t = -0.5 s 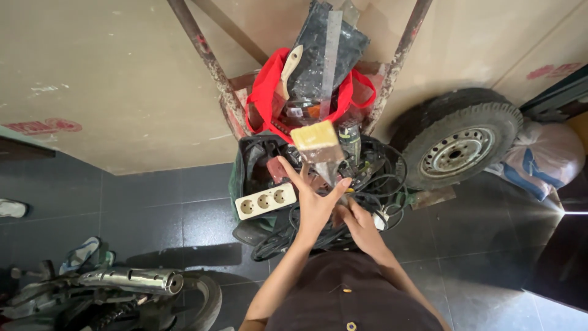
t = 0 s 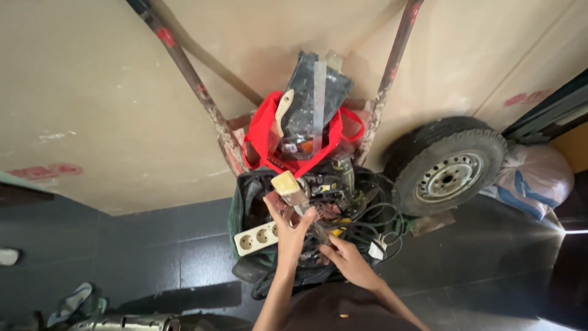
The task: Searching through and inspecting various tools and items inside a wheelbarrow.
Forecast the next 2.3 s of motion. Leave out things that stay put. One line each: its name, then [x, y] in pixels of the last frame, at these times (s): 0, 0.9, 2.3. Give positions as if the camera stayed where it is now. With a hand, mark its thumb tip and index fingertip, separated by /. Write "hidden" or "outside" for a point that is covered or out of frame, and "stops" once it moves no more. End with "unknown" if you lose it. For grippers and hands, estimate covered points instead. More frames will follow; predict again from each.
plastic-wrapped paintbrush with yellow bristles: [300, 206] [300, 216] [317, 215]
left hand: [313, 213]/[264, 199] [304, 227]/[271, 193] [309, 248]/[308, 233]
right hand: [322, 247]/[317, 236] [325, 255]/[323, 237] [318, 264]/[320, 248]

